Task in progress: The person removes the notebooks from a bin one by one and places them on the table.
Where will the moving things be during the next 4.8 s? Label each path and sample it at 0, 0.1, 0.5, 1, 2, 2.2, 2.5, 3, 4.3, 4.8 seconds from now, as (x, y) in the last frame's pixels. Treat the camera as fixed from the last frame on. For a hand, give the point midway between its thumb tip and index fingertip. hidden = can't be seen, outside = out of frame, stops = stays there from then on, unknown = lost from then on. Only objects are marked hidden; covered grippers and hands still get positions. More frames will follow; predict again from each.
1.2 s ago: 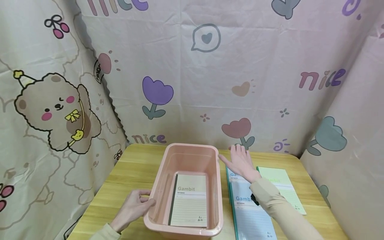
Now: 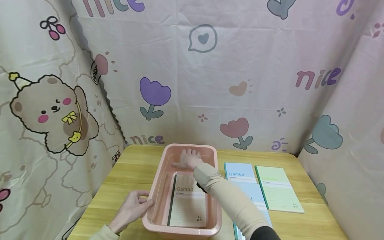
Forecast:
grey Gambit notebook: (188, 200) (188, 200) (188, 200) (188, 200) (184, 200) (184, 200) (185, 199) (186, 196) (197, 161) (247, 164)
right hand: (174, 160) (174, 163) (173, 173) (172, 183) (173, 184) (173, 184) (172, 184) (172, 180) (176, 139) (225, 145)

